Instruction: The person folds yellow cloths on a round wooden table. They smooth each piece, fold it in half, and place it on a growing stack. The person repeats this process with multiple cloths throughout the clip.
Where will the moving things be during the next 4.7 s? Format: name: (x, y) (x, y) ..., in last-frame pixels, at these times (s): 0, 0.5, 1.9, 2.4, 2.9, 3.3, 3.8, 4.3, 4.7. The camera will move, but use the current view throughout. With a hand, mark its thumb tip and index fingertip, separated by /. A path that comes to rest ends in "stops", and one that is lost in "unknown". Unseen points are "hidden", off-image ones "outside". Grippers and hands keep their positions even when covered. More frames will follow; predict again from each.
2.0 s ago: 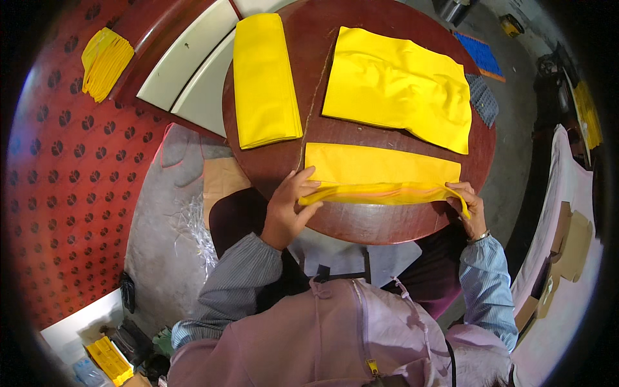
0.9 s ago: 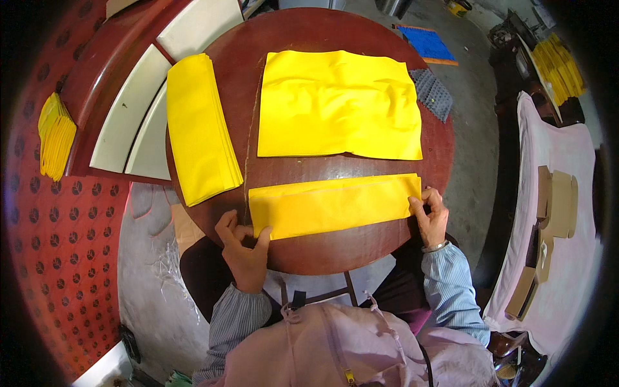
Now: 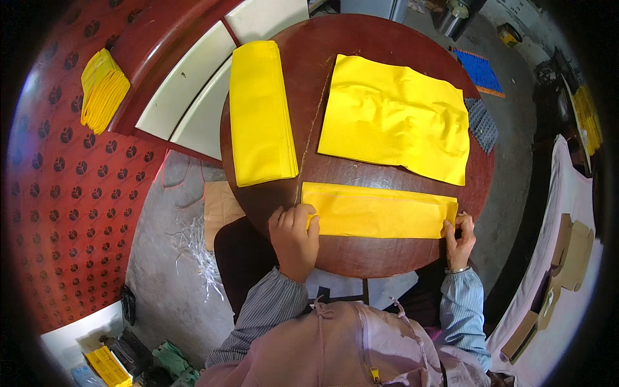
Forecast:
left hand: (314, 220)/(310, 214) (322, 219)/(345, 200) (382, 211)/(357, 172) (368, 213)/(343, 174) (338, 216)/(354, 197) (342, 228)/(342, 220) (336, 229)/(339, 224) (333, 232)/(332, 227) (329, 236)/(332, 231)
right hand: (447, 223)/(453, 226) (443, 218)/(450, 220) (391, 207)/(398, 183) (396, 215)/(406, 188) (397, 223)/(400, 200) (381, 234)/(385, 216) (381, 230)/(378, 216) (377, 230)/(379, 221) (369, 231)/(368, 218)

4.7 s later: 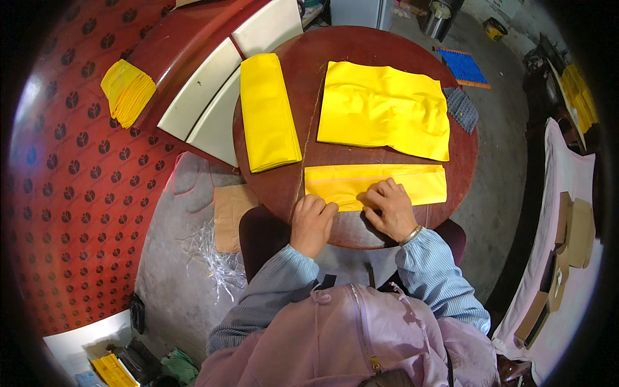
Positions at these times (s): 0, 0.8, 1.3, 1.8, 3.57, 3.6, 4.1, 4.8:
left hand: (332, 216)/(334, 210) (335, 205)/(335, 196) (345, 211)/(346, 197) (351, 206)/(360, 198) (338, 212)/(338, 201) (339, 211)/(339, 200) (358, 204)/(355, 193) (335, 206)/(331, 199)
right hand: (367, 209)/(365, 197) (421, 202)/(426, 198) (430, 212)/(437, 203) (419, 205)/(417, 195) (407, 222)/(411, 212) (409, 221)/(413, 212) (388, 211)/(393, 203) (428, 220)/(433, 213)

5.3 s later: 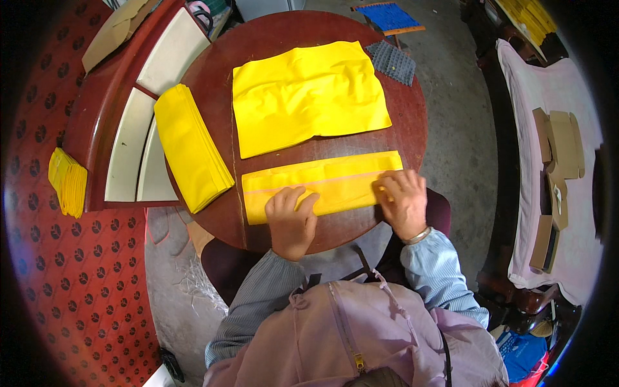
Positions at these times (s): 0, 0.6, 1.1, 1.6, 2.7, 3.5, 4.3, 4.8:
folded yellow cloth with pink stripe: (324, 187) (323, 189) (322, 188) (323, 187) (324, 187) (325, 203) (348, 229) (180, 151)
left hand: (309, 210)/(314, 195) (271, 223)/(266, 216) (260, 218)/(255, 205) (323, 195)/(311, 164) (324, 194)/(305, 162) (296, 203)/(265, 168) (327, 232)/(329, 216) (153, 151)/(153, 130)
right hand: (380, 193)/(380, 184) (364, 203)/(361, 192) (365, 200)/(361, 187) (368, 201)/(366, 189) (334, 191)/(348, 154) (382, 200)/(383, 180) (404, 249)/(394, 236) (220, 202)/(210, 177)

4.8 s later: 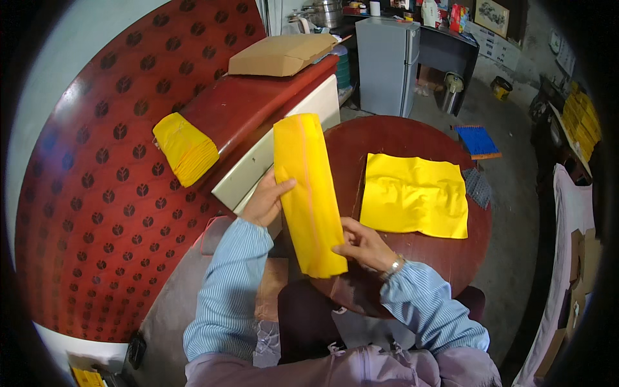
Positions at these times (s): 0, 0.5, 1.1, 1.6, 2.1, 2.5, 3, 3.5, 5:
left hand: (295, 183)/(297, 167) (302, 181)/(297, 174) (290, 191)/(273, 178) (295, 234)/(282, 217) (325, 257)/(320, 240) (394, 279)/(402, 273) (436, 232)/(442, 222) (437, 239)/(444, 229) (446, 245)/(446, 238)
right hand: (335, 251)/(331, 229) (331, 229)/(332, 222) (327, 237)/(337, 219) (326, 236)/(332, 222) (461, 221)/(462, 219) (474, 203)/(473, 195) (453, 234)/(461, 221) (457, 243)/(456, 237) (458, 242)/(457, 236)

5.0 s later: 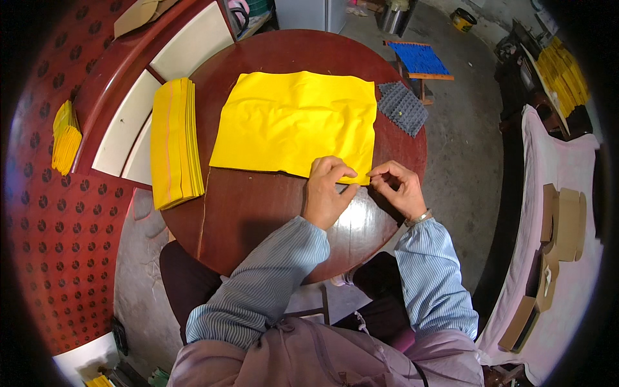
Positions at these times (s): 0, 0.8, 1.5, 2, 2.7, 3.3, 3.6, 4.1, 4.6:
wide wrinkled yellow cloths: (297, 123) (297, 123) (308, 129) stops
left hand: (354, 186)/(350, 176) (345, 181)/(349, 176) (308, 193)/(315, 195) (324, 197)/(321, 188) (321, 187)/(320, 182) (316, 190)/(322, 181) (321, 198)/(325, 186) (318, 189)/(323, 179) (318, 200)/(327, 185)
right hand: (373, 181)/(372, 173) (370, 174)/(368, 161) (339, 205)/(341, 195) (377, 161)/(380, 156) (357, 210)/(356, 201) (339, 209)/(345, 202) stops

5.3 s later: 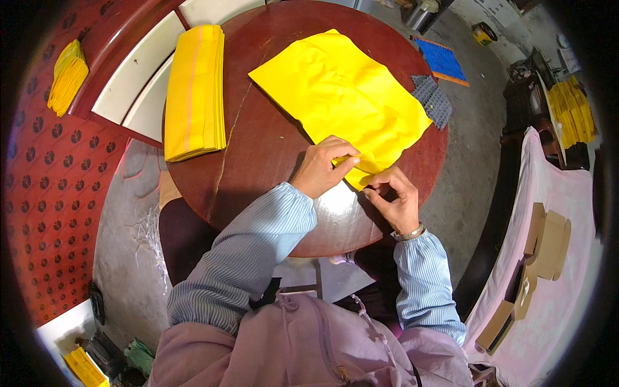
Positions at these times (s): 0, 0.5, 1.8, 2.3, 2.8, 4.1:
left hand: (353, 161)/(352, 156) (348, 159)/(349, 148) (345, 163)/(347, 161) (353, 172)/(352, 156) (352, 168)/(350, 158) (347, 174)/(354, 166)
right hand: (368, 189)/(370, 182) (364, 183)/(368, 178) (364, 184)/(368, 178) (368, 173)/(376, 159) (426, 131)/(431, 120) (368, 182)/(373, 176)

